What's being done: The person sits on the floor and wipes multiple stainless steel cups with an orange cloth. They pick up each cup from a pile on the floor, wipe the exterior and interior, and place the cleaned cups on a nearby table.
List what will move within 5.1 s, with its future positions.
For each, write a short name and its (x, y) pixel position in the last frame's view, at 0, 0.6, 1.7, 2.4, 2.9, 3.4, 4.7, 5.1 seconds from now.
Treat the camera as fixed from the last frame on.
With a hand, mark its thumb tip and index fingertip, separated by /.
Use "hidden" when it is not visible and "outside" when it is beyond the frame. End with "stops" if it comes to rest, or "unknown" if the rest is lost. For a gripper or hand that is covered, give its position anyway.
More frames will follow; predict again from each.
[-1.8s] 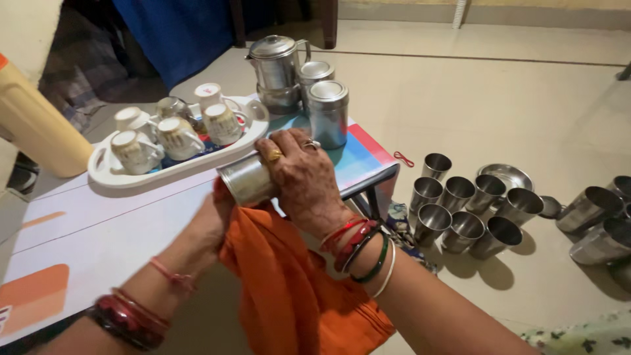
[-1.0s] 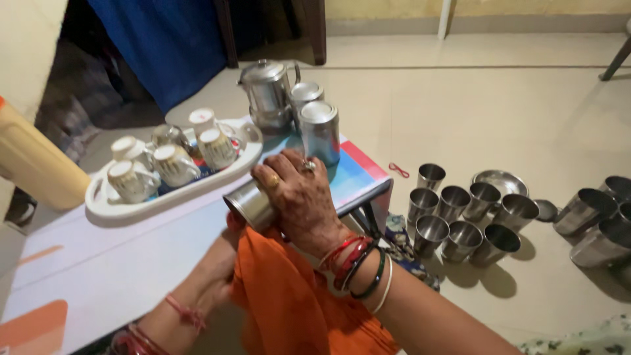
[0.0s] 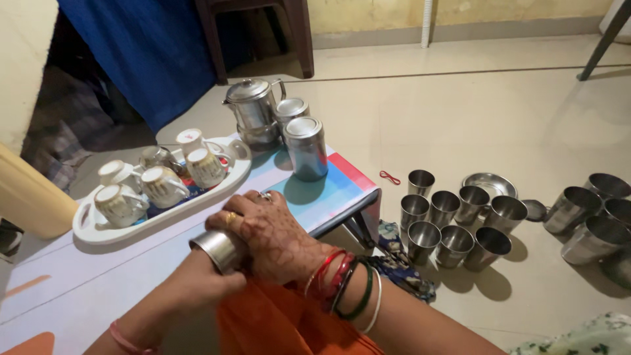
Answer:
stainless steel cup: (225, 248) (226, 210) (238, 218) (240, 220) (243, 226) (235, 218) (239, 224) (232, 196)
orange cloth: (279, 322) (288, 318) (295, 335) (287, 332) (295, 332) (295, 329) (297, 335) (276, 329)
left hand: (247, 275)/(252, 248) (220, 252)/(236, 228) (248, 245)/(258, 218) (252, 239)/(259, 214) (256, 261)/(266, 228) (261, 256)/(254, 232) (265, 258)/(262, 222) (247, 239)/(252, 213)
right hand: (243, 268)/(206, 225) (243, 211)/(252, 164) (240, 204)/(252, 184) (230, 204)/(260, 182) (240, 205)/(256, 199) (244, 201)/(236, 217) (251, 200)/(238, 201) (230, 218)/(212, 233)

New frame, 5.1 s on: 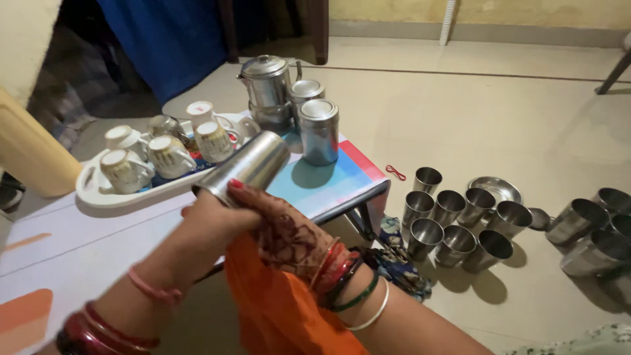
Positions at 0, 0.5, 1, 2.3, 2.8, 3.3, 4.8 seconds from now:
stainless steel cup: (246, 172) (286, 150) hidden (182, 188) (25, 203) (46, 206) (94, 205)
orange cloth: (278, 308) (279, 251) (274, 261) (255, 327) stops
left hand: (258, 216)/(264, 190) (196, 188)/(207, 176) (259, 208)/(266, 165) (195, 180)/(167, 190) (45, 193)/outside (52, 201)/outside (290, 74)/(293, 69)
right hand: (245, 193)/(225, 207) (280, 174)/(282, 145) (278, 174)/(267, 142) (230, 205)/(213, 189) (186, 248)/(177, 220) (185, 256)/(179, 237) (321, 159)/(318, 155)

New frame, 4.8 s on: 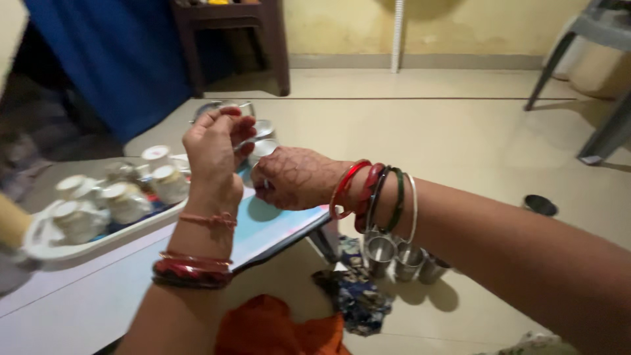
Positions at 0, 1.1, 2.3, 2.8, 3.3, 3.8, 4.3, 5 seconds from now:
stainless steel cup: (380, 256) (380, 256) (396, 242) (384, 179) (270, 206) (203, 234) (206, 222) (225, 202)
orange cloth: (276, 331) (276, 331) (276, 331) (276, 331) (276, 331) outside outside (226, 320)
left hand: (234, 118)/(237, 113) (380, 220)/(381, 215) (391, 244)/(384, 245) (377, 192)/(369, 189) (219, 226)/(242, 216) (236, 354)/(242, 333) (234, 351)/(256, 327) (180, 208)/(186, 177)
right hand: (270, 198)/(267, 194) (405, 224)/(412, 218) (404, 224)/(407, 219) (429, 215)/(403, 200) (282, 179)/(276, 178) (215, 218)/(209, 203) (221, 200)/(215, 189) (226, 181)/(201, 174)

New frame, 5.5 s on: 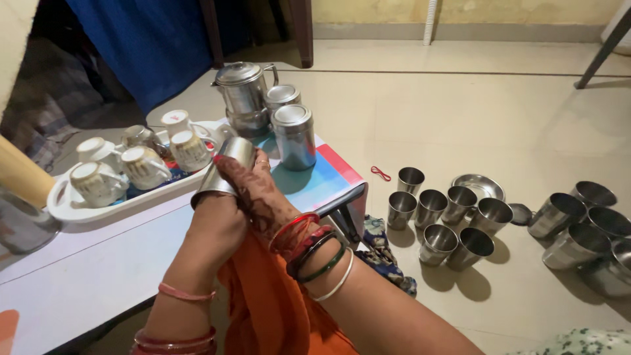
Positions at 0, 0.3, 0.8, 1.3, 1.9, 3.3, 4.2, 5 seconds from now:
stainless steel cup: (225, 175) (220, 173) (225, 169) (224, 169) (244, 182) (284, 155) (242, 159) (233, 165)
orange cloth: (271, 301) (269, 310) (274, 318) (275, 297) (283, 294) (277, 284) (271, 302) (270, 311)
left hand: (235, 204)/(241, 192) (239, 179)/(237, 163) (243, 170)/(243, 156) (209, 179)/(215, 161) (250, 172)/(255, 160) (242, 192)/(250, 155) (205, 185)/(206, 177) (208, 187)/(196, 167)
right hand: (218, 154)/(240, 141) (203, 171)/(240, 138) (209, 160)/(207, 172) (227, 155)/(206, 177) (253, 150)/(226, 163) (283, 125)/(244, 140) (243, 132)/(227, 137) (241, 138)/(230, 149)

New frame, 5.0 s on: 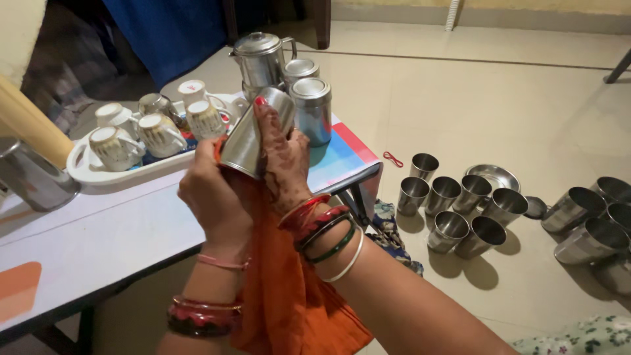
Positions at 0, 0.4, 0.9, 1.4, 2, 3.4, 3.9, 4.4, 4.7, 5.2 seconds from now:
stainless steel cup: (255, 134) (250, 132) (260, 148) (257, 155) (258, 157) (250, 154) (217, 160) (221, 153) (225, 159) (233, 155)
orange cloth: (283, 281) (280, 279) (289, 288) (284, 286) (283, 280) (236, 211) (218, 219) (240, 235) (235, 237) (257, 252)
left hand: (230, 154)/(220, 133) (240, 157)/(240, 140) (256, 157)/(259, 144) (234, 164)/(234, 149) (236, 167)/(234, 160) (205, 146)/(217, 130) (181, 142)/(216, 137) (219, 154)/(239, 150) (185, 141)/(213, 142) (205, 139)/(219, 133)
right hand: (267, 106)/(253, 119) (266, 99)/(246, 102) (289, 90)/(274, 97) (280, 108)/(270, 114) (267, 116)/(260, 120) (268, 116)/(239, 123) (232, 137)/(208, 139) (219, 131)/(223, 133) (207, 189)/(222, 138) (219, 188)/(227, 146)

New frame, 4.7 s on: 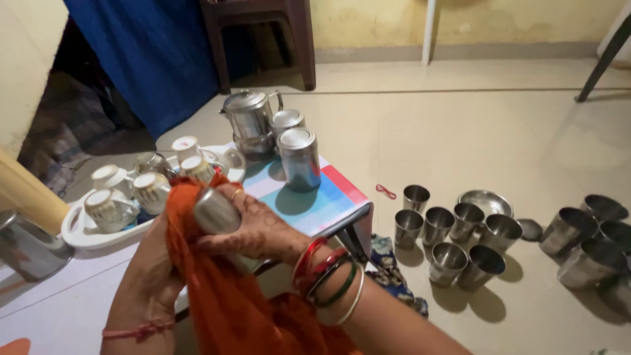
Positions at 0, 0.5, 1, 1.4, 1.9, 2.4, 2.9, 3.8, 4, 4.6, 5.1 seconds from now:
stainless steel cup: (217, 215) (224, 210) (232, 206) (217, 218) (239, 200) (238, 208) (236, 218) (243, 201) (244, 209) (227, 199) (255, 217)
orange cloth: (232, 291) (255, 304) (262, 300) (254, 309) (248, 300) (292, 316) (255, 295) (260, 296) (272, 300) (272, 302) (270, 285)
left hand: (177, 200)/(205, 197) (197, 197)/(211, 188) (193, 200)/(210, 191) (186, 200)/(203, 191) (190, 199)/(195, 180) (268, 196)/(236, 162) (195, 194)/(235, 186) (220, 206)/(224, 195) (236, 200)/(219, 178) (226, 200)/(207, 178) (203, 209)/(226, 188)
right hand: (200, 249)/(213, 193) (213, 244)/(218, 201) (215, 228)/(231, 180) (212, 238)/(212, 189) (233, 168)/(244, 176) (259, 152)/(229, 155) (244, 164)/(212, 192) (223, 199)/(256, 188) (242, 175)/(236, 188) (235, 183)/(233, 186) (260, 171)/(226, 183)

